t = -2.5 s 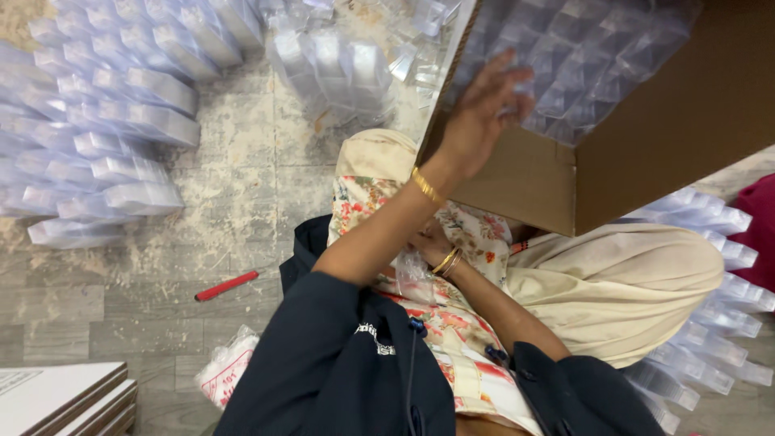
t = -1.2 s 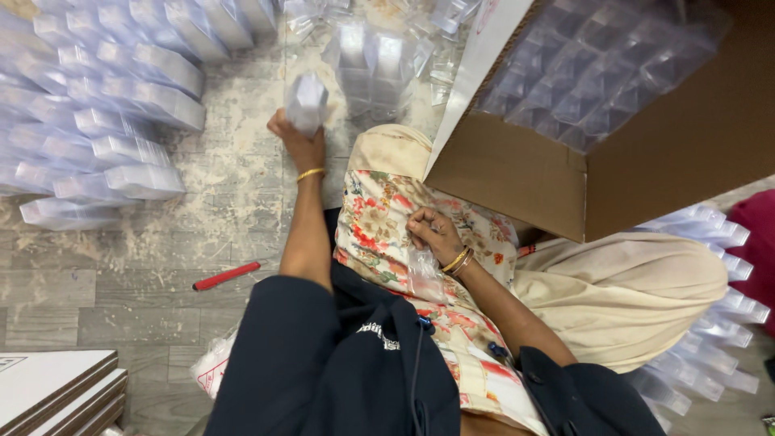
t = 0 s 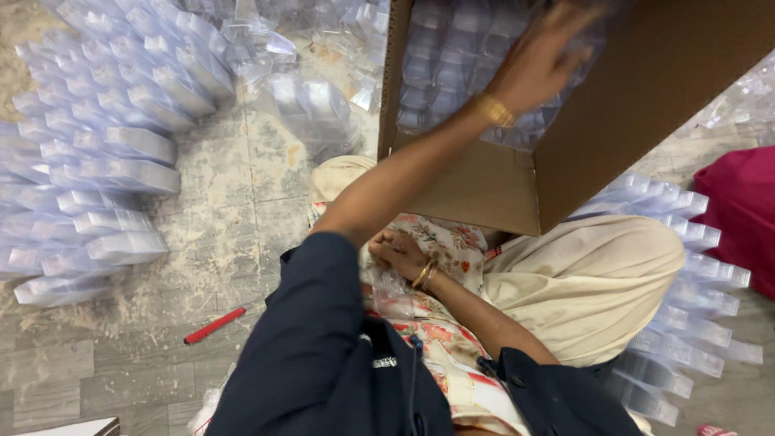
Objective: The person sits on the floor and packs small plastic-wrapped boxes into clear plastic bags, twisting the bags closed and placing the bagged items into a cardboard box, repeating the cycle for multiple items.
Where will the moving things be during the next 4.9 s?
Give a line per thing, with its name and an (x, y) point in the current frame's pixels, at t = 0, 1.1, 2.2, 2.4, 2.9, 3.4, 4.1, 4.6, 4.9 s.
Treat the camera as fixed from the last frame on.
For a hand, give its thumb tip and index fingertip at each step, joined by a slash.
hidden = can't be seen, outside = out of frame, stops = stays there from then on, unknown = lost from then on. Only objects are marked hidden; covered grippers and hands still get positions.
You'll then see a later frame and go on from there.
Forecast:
bagged bundle of clear plastic boxes: (596, 17) (458, 43) (458, 43) (458, 43) hidden hidden hidden hidden hidden
clear plastic bag: (387, 286) (312, 256) (289, 247) (276, 235) (225, 257) (251, 262) (259, 258) (264, 219) (274, 216)
stack of clear plastic boxes: (127, 247) (126, 257) (257, 219) stops
left hand: (600, 43)/outside (151, 231)/(112, 236) (328, 221)/(322, 225) (318, 218)/(312, 221) (317, 215)/(305, 209) (298, 208)/(307, 213) (283, 236)/(293, 247) (274, 213)/(261, 209) (271, 232)/(250, 223)
right hand: (375, 248)/(375, 251) (360, 222)/(359, 197) (349, 245)/(346, 195) (463, 395)/(545, 370) (327, 202)/(323, 178) (323, 189)/(335, 182) (332, 180)/(328, 194) (289, 191)/(294, 181) (314, 179)/(315, 173)

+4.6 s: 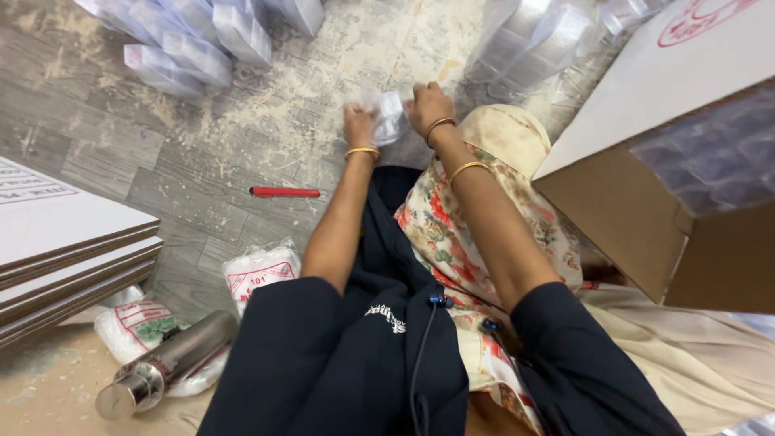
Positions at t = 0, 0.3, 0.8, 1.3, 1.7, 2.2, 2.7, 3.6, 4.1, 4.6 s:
clear plastic bag: hidden hidden hidden hidden (235, 206) (374, 143) (410, 138) (439, 175) (454, 182) (482, 162)
left hand: (370, 108)/(361, 97) (361, 126)/(347, 106) (229, 245)/(232, 240) (269, 250)/(254, 239) (248, 205)/(245, 205) (366, 161)/(346, 153) (352, 150)/(326, 138) (428, 178)/(430, 153) (399, 126)/(386, 112) (260, 6)/outside
right hand: (403, 96)/(412, 90) (430, 98)/(431, 92) (453, 88)/(452, 70) (448, 85)/(450, 76) (443, 88)/(443, 82) (420, 131)/(420, 111) (484, 111)/(494, 101) (448, 169)/(447, 137) (460, 152)/(474, 147) (494, 147)/(499, 146)

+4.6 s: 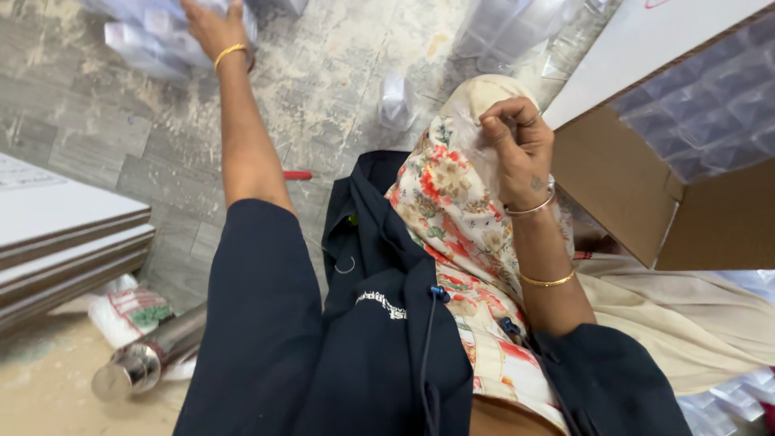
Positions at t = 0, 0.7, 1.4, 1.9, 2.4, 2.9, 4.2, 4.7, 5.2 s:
clear plastic bag: (475, 136) (489, 146) (490, 160) (465, 164) (443, 187) (401, 87) (470, 23) stops
stack of clear plastic boxes: (224, 27) (325, 53) (398, 74) (476, 11) stops
left hand: outside (348, 67)/(299, 38) (407, 97)/(377, 53) (446, 132)/(438, 127) (393, 133)/(407, 136) (378, 83)/(382, 90) (245, 240)/(242, 238) (251, 239)/(250, 237) (263, 237)/(258, 224)
right hand: (486, 120)/(491, 119) (500, 121)/(505, 121) (488, 114)/(487, 118) (462, 117)/(458, 129) (441, 109)/(452, 103) (415, 71)/(421, 59) (446, 90)/(451, 81) stops

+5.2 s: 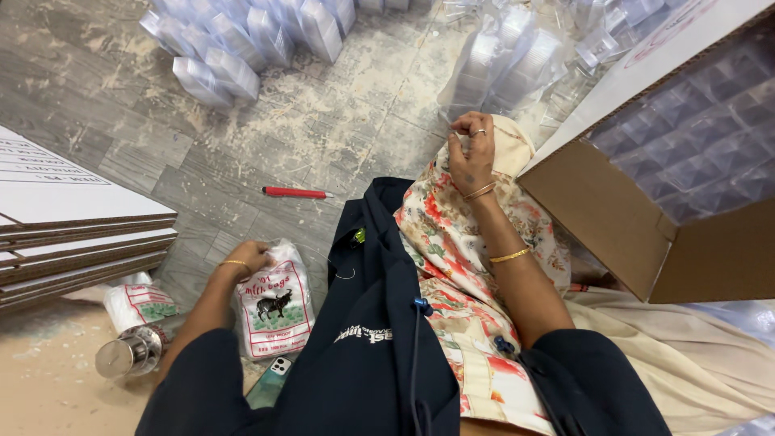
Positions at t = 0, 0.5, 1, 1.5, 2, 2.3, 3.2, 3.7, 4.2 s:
bunch of clear plastic bags: (279, 253) (266, 186) (395, 146) (418, 136) (428, 174) (438, 163) (435, 127) (457, 144) (468, 166)
left hand: (276, 261)/(272, 248) (256, 169)/(255, 164) (328, 114)/(324, 113) (343, 119)/(333, 115) (422, 150)/(414, 140) (416, 129)/(416, 145) (440, 163)/(440, 137) (421, 128)/(416, 130) (444, 153)/(436, 140)
right hand: (453, 135)/(456, 128) (443, 139)/(448, 130) (449, 141)/(445, 132) (492, 119)/(501, 108) (456, 134)/(440, 137) (482, 122)/(459, 125) (470, 169)/(475, 153) (708, 399)/(640, 392) (493, 144)/(485, 135)

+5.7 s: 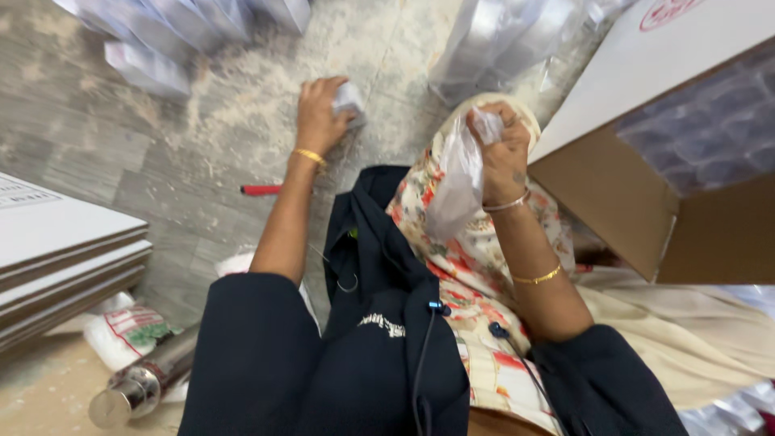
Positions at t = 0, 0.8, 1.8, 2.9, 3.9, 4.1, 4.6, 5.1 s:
bunch of clear plastic bags: (460, 176) (456, 159) (412, 159) (451, 166) (465, 170) (461, 160) (424, 192) (422, 154)
stack of clear plastic boxes: (348, 104) (427, 36) stops
stack of clear plastic boxes: (288, 12) (288, 12) (288, 12) (297, 16) (373, 106) (437, 5) stops
clear plastic bag: hidden hidden (384, 136) (380, 121) (380, 121) (380, 121) hidden hidden
clear plastic bag: hidden hidden hidden hidden hidden hidden (420, 163) (377, 107)
left hand: (349, 112)/(340, 76) (450, 123)/(444, 125) (362, 112)/(350, 107) outside (384, 126)/(354, 69) (407, 125)/(369, 80) (388, 145)/(389, 129) (350, 100)/(350, 98)
right hand: (467, 115)/(476, 117) (471, 108)/(474, 106) (411, 107)/(412, 106) (461, 99)/(469, 104) (487, 102)/(488, 110) (474, 111)/(480, 110) (456, 121)/(444, 135) (389, 91)/(401, 77)

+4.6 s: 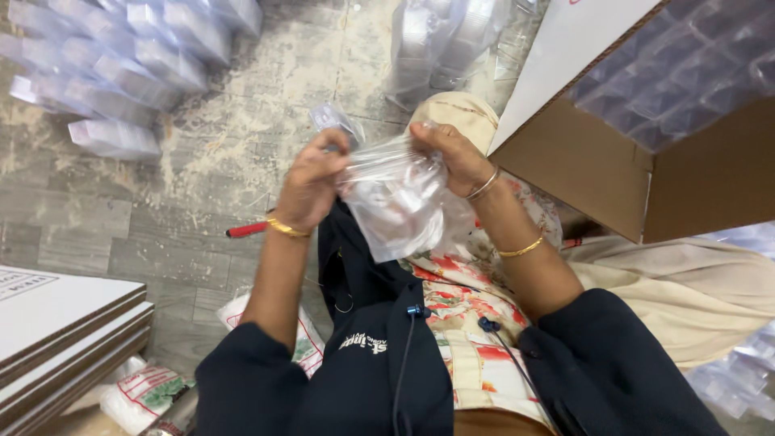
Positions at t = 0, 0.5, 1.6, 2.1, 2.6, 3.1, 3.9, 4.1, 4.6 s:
bunch of clear plastic bags: (397, 200) (396, 161) (421, 170) (422, 171) (417, 173) (413, 162) (378, 166) (387, 186) (408, 172)
stack of clear plastic boxes: (200, 30) (200, 30) (208, 31) (234, 62) (342, 143) stops
clear plastic bag: (381, 176) (340, 125) (363, 35) stops
clear plastic bag: hidden hidden hidden hidden hidden (402, 146) (348, 147) (338, 140) (337, 145)
left hand: (351, 163)/(349, 147) (316, 123)/(316, 121) (231, 5)/outside (241, 59)/(222, 28) (385, 126)/(376, 107) (404, 117)/(401, 121) (327, 128)/(317, 125) (337, 131)/(323, 124) (177, 26)/(107, 15)
right hand: (414, 125)/(407, 140) (350, 107)/(360, 91) (417, 127)/(424, 118) (415, 121)/(421, 115) (417, 110)/(421, 111) (416, 117)/(425, 109) (362, 119)/(368, 109) (364, 133)/(369, 122) (412, 125)/(411, 121)

